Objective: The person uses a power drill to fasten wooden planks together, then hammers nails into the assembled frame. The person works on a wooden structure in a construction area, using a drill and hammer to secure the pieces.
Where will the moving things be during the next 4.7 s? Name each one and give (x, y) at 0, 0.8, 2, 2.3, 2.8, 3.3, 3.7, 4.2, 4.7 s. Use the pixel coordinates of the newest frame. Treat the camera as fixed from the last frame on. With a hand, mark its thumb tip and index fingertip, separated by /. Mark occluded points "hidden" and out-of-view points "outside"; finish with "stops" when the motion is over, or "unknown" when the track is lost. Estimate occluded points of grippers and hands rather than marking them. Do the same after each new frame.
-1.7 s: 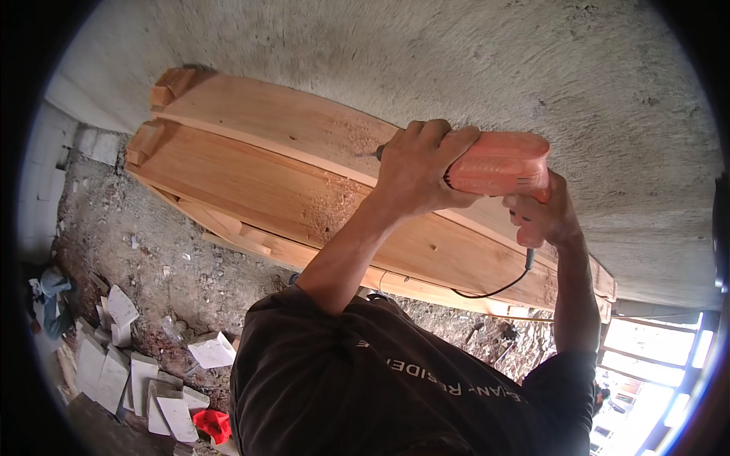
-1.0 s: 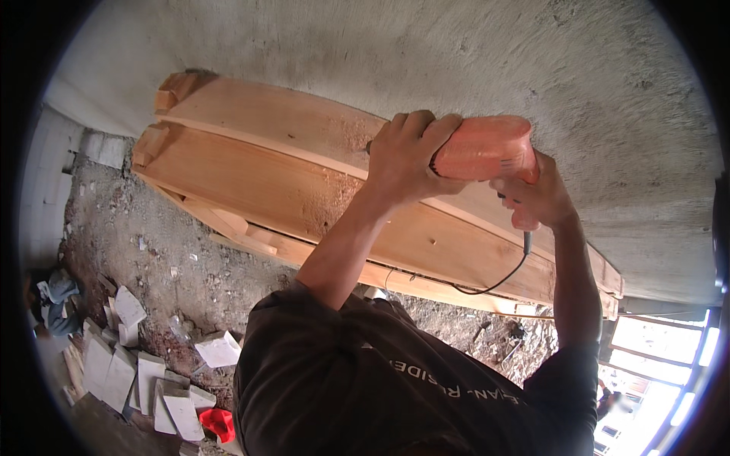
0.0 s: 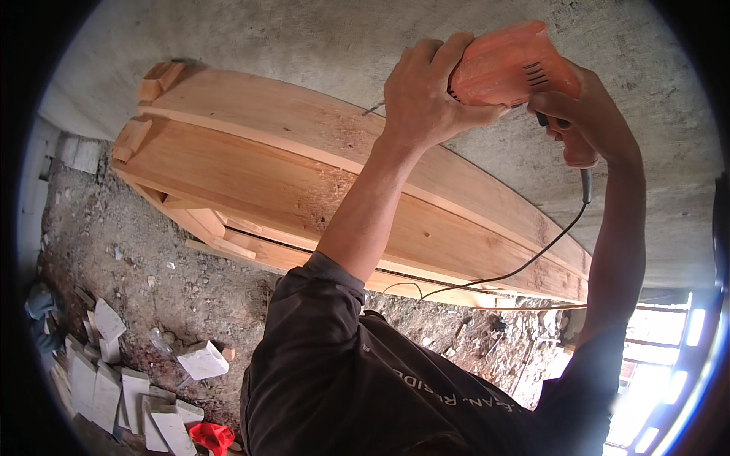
orange corded power drill: (504, 71) (484, 75) (480, 128) (478, 128) (479, 126) (477, 126) (471, 125) stops
left hand: (495, 103)/(470, 42) (477, 108)/(450, 53) (465, 149)/(467, 99) (462, 150)/(466, 100) (463, 147)/(468, 98) (456, 148)/(463, 99) (453, 144)/(458, 98) stops
right hand: (537, 99)/(537, 97) (515, 105)/(517, 101) (495, 157)/(498, 149) (494, 157)/(496, 148) (495, 154)/(498, 150) (493, 156)/(495, 146) (487, 154)/(491, 145) (486, 155)/(490, 147) (487, 155)/(489, 151)

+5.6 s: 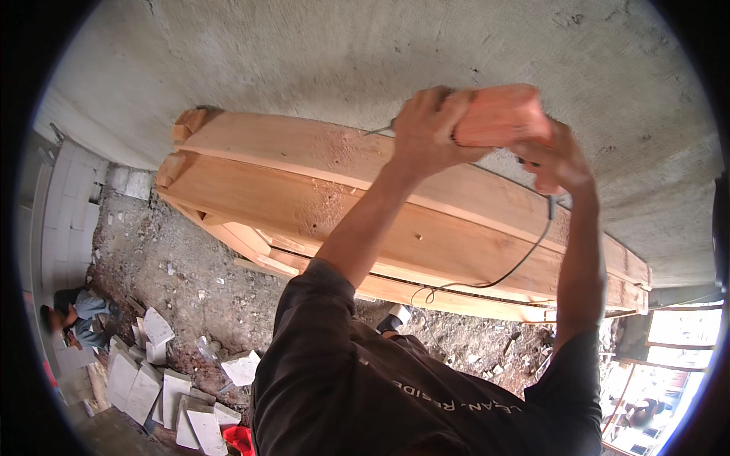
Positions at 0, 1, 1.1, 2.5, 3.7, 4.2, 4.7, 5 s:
orange corded power drill: (495, 117) (429, 355) (426, 346) (568, 382) (547, 387) (531, 423) (511, 419) (509, 418)
left hand: (483, 144)/(470, 97) (439, 403)/(463, 399) (443, 404)/(470, 402) (574, 417)/(586, 404) (571, 405)/(565, 397) (542, 342)/(535, 336) (566, 366)/(563, 356) (562, 365)/(558, 354)
right hand: (514, 145)/(518, 134) (423, 437)/(435, 429) (425, 438)/(436, 428) outside (607, 448)/(606, 444) (552, 443)/(547, 444) (510, 447)/(503, 450) (496, 446)/(494, 446)

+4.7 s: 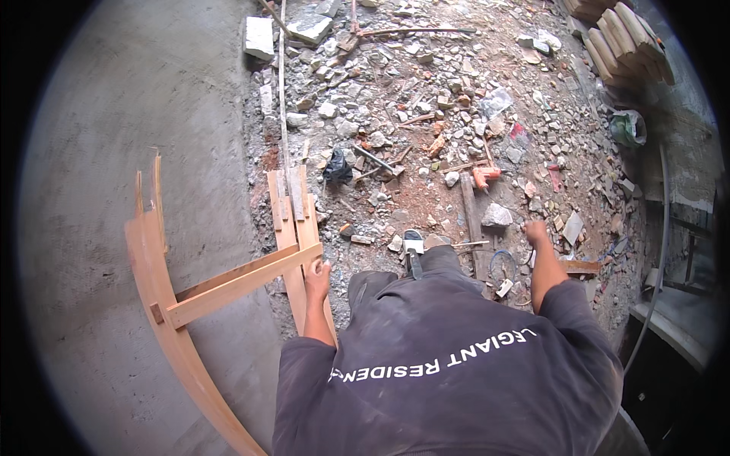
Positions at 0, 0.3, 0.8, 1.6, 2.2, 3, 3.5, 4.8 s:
bunch of thin brown pegs: hidden hidden hidden hidden (374, 72) (374, 72) (364, 81) (361, 135)
left hand: (330, 263)/(319, 261) (333, 262)/(323, 262) (311, 250)/(308, 254) (360, 232)/(356, 251) (333, 190)/(336, 197) (340, 167)/(342, 171) (337, 134)/(347, 136) (353, 132)/(356, 134)
right hand: (522, 221)/(527, 226) (514, 249)/(514, 251) (482, 195)/(484, 199) (417, 111)/(423, 114) (386, 73)/(390, 74) (379, 72)/(384, 72) (369, 79)/(373, 82) (364, 94)/(365, 96)

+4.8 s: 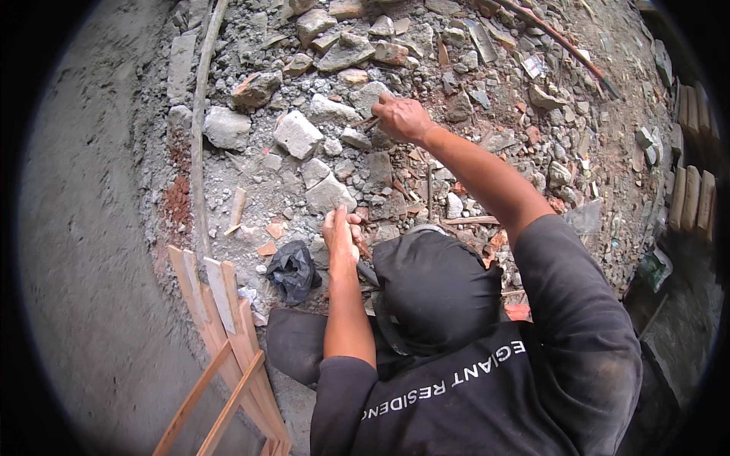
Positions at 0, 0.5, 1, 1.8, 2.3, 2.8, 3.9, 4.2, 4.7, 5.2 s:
bunch of thin brown pegs: (356, 243) (342, 223) (348, 221) (373, 219) (376, 208) (375, 194) (343, 205) (320, 198) (121, 365) (116, 338)
left hand: (338, 206)/(343, 209) (324, 197)/(332, 200) (319, 192)/(329, 195) (347, 186)/(358, 194) (354, 178)/(367, 183) (345, 177)/(375, 178) (305, 197)/(342, 183) (315, 180)/(332, 179) (97, 285)/(104, 269) (119, 280)/(121, 265)
right hand: (388, 112)/(386, 115) (370, 119)/(376, 117) (367, 120)/(373, 119) (468, 113)/(468, 109) (458, 115)/(462, 110) (429, 166)/(428, 158) (418, 196)/(424, 196) (349, 215)/(354, 205) (232, 188)/(225, 166) (178, 222)/(137, 242)

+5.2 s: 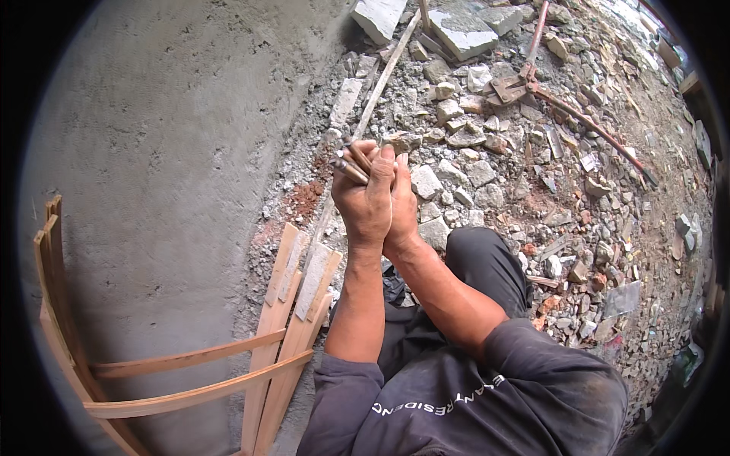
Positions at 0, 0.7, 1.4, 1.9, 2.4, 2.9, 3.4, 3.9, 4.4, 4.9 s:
hatchet with grey metal handle: (440, 289) (440, 289) (440, 289) (440, 289) (439, 296) (466, 306) (441, 290) (447, 313) (562, 291) hidden
bunch of thin brown pegs: (359, 166) (362, 166) (380, 199) (370, 242) (325, 359) (343, 388) (373, 412) (355, 414) (293, 455) hidden
left hand: (381, 149)/(372, 151) (377, 161)/(371, 167) (398, 214)/(398, 219) (379, 232)/(384, 237) (335, 353)/(340, 359) (356, 384)/(357, 386) (381, 408)/(372, 414) (366, 415)/(358, 418) outside/(312, 445) unknown
right hand: (401, 159)/(357, 160) (391, 141)/(383, 136) (356, 150)/(367, 149) (370, 214)/(377, 221) (443, 308)/(450, 309) (459, 315)/(467, 316) (451, 309)/(461, 304) (433, 325)/(444, 318) (558, 331)/(526, 286) unknown

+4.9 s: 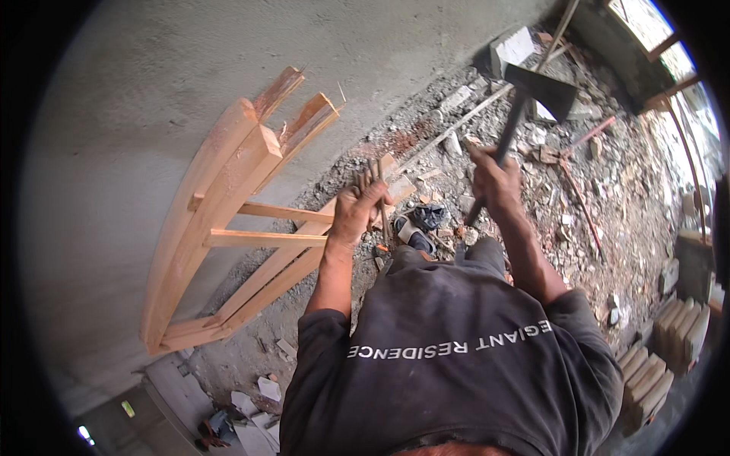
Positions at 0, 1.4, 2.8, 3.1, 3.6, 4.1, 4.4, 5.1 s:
hatchet with grey metal handle: (508, 135) (303, 24) (344, 45) (320, 48) (313, 57) (318, 18) (325, 45) (327, 47)
bunch of thin brown pegs: (372, 192) (265, 67) (265, 84) (266, 84) (263, 88) (262, 86) (220, 118) (227, 122)
left hand: (381, 185)/(386, 197) (272, 80)/(270, 79) (266, 91)/(261, 95) (266, 92)/(263, 93) (266, 95)/(261, 97) (263, 92)/(258, 95) (224, 118)/(218, 120) (229, 126)/(221, 128)
right hand: (473, 151)/(474, 159) (291, 49)/(291, 59) (345, 62)/(350, 75) (324, 64)/(331, 59) (317, 67)/(324, 64) (327, 32)/(335, 28) (338, 62)/(349, 57) (342, 59)/(355, 51)

